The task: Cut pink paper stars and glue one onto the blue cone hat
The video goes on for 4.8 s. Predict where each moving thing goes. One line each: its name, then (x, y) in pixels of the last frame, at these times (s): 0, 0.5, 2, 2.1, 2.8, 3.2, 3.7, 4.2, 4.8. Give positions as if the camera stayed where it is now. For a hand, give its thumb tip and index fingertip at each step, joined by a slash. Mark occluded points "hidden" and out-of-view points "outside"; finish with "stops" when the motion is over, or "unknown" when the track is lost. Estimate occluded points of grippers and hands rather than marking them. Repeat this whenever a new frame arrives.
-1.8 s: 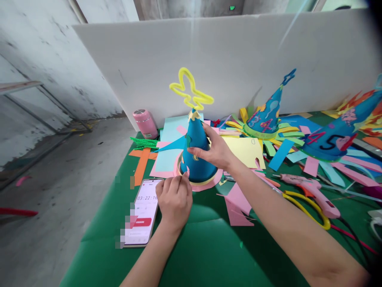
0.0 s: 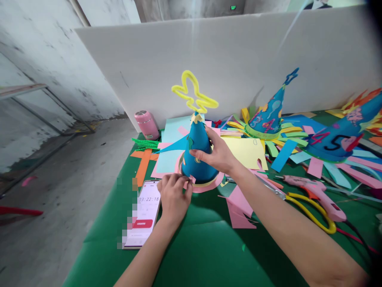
small pink paper star: (191, 180) hidden hidden hidden (197, 170) (197, 169) (199, 170) (197, 171) (202, 169)
left hand: (190, 181)/(190, 181) (193, 181)/(195, 184) (196, 177)/(196, 173) (197, 179)/(196, 173) (200, 183)/(200, 171) (203, 189)/(200, 170) (186, 182)/(181, 172) (200, 172)/(181, 146) (200, 166)/(184, 142)
right hand: (192, 153)/(194, 131) (192, 153)/(195, 128) (193, 152)/(195, 132) (193, 152)/(196, 132) (193, 152)/(197, 134) (195, 150)/(198, 130) (200, 159)/(209, 124) (202, 170)/(212, 138) (206, 173)/(212, 138)

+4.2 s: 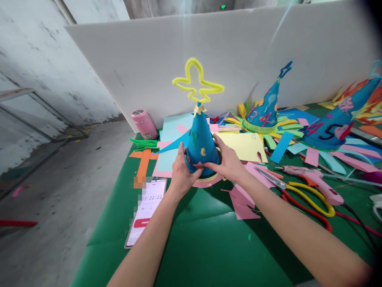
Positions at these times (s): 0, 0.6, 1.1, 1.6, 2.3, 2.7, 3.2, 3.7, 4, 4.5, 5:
left hand: (202, 167)/(182, 142) (202, 161)/(185, 138) (198, 164)/(186, 140) (185, 163)/(181, 144) (197, 180)/(196, 171) (195, 176)/(193, 169) (194, 167)/(195, 165) (172, 186)/(174, 195) (180, 212)/(179, 235) (247, 230)/(247, 225) (200, 164)/(182, 151)
right hand: (204, 164)/(212, 132) (208, 167)/(213, 132) (208, 169)/(214, 134) (211, 161)/(220, 134) (201, 163)/(219, 135) (199, 164)/(218, 136) (200, 163)/(218, 136) (199, 163)/(218, 136) (204, 168)/(224, 137) (227, 243)/(216, 208) (213, 167)/(221, 140)

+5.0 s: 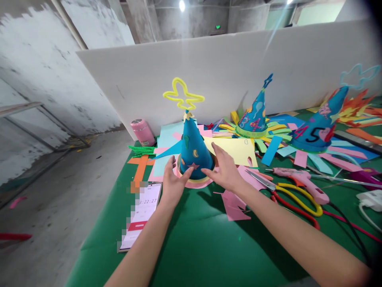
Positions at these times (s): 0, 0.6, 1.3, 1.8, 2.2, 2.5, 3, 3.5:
blue cone hat with yellow pipe-cleaner topper: (194, 150) (194, 148) (191, 151) (192, 154) (194, 155) (190, 157) (188, 160) (185, 157)
small pink paper star: (194, 166) (193, 164) (190, 167) (186, 167) (189, 167) (180, 168) (177, 168) hidden
pale yellow paper sheet: (235, 151) (235, 151) (235, 151) (235, 152) (235, 151) (241, 142) (233, 151) (232, 153)
left hand: (191, 168)/(176, 156) (188, 164)/(181, 153) (187, 182)/(178, 165) (186, 177)/(170, 162) (197, 134)/(185, 127) (190, 136)/(186, 135) (187, 141)/(187, 137) (179, 136)/(168, 120)
right hand: (204, 170)/(211, 144) (195, 163)/(204, 139) (195, 170)/(208, 144) (218, 167)/(221, 147) (227, 158)/(221, 153) (240, 144)/(234, 138) (233, 163)/(225, 155) (231, 166)/(223, 159)

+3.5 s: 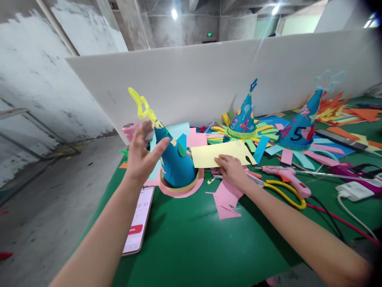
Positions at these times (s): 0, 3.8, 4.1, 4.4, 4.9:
pale yellow paper sheet: (223, 154) (233, 189) (221, 148) (225, 152) (225, 152)
large curved pink paper piece: (230, 191) (230, 191) (230, 191) (230, 191) (230, 174)
left hand: (167, 139)/(156, 124) (227, 194)/(219, 184) (227, 149)/(229, 148) (226, 166)/(224, 165) (222, 178)/(224, 173)
right hand: (222, 167)/(214, 160) (279, 198)/(277, 178) (278, 198)/(277, 179) (262, 198)/(259, 180) (263, 196)/(257, 181)

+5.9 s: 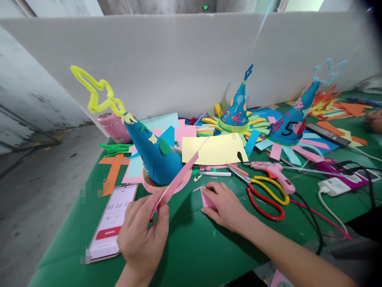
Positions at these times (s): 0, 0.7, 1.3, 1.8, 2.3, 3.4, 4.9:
large curved pink paper piece: (178, 179) (186, 182) (183, 182) (181, 181) (222, 218) (224, 209) (222, 217)
jagged pink paper scrap: (208, 203) (208, 191) (243, 234) hidden hidden hidden hidden
white pen: (216, 173) (216, 173) (216, 173) (216, 173) (209, 169) (218, 164) (214, 166)
left hand: (162, 203)/(164, 193) (170, 204)/(173, 195) (168, 204)/(172, 195) (168, 204)/(172, 194) (199, 234)/(203, 220) (198, 228)/(204, 217) (200, 234)/(209, 226)
right hand: (204, 209)/(202, 191) (207, 192)/(203, 191) (252, 249)/(248, 256) (237, 192)/(229, 182) (221, 171)/(214, 168) (210, 176)/(200, 175) (222, 188)/(214, 181)

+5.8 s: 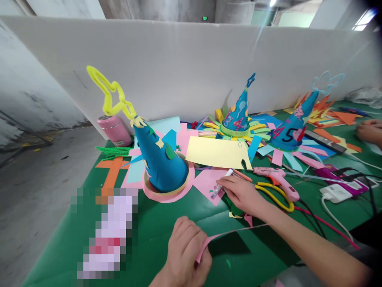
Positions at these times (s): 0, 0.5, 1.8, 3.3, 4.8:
large curved pink paper piece: (224, 234) (225, 228) (218, 227) (231, 191) (212, 198)
white pen: (222, 181) (219, 169) (218, 167) stops
left hand: (201, 243)/(212, 244) (202, 239)/(212, 240) (200, 204)/(204, 198) (202, 207)/(214, 197) (201, 194)/(202, 185)
right hand: (227, 190)/(216, 185) (215, 179)/(207, 174) (250, 251)/(241, 220) (275, 221)/(283, 188) (274, 194)/(271, 192)

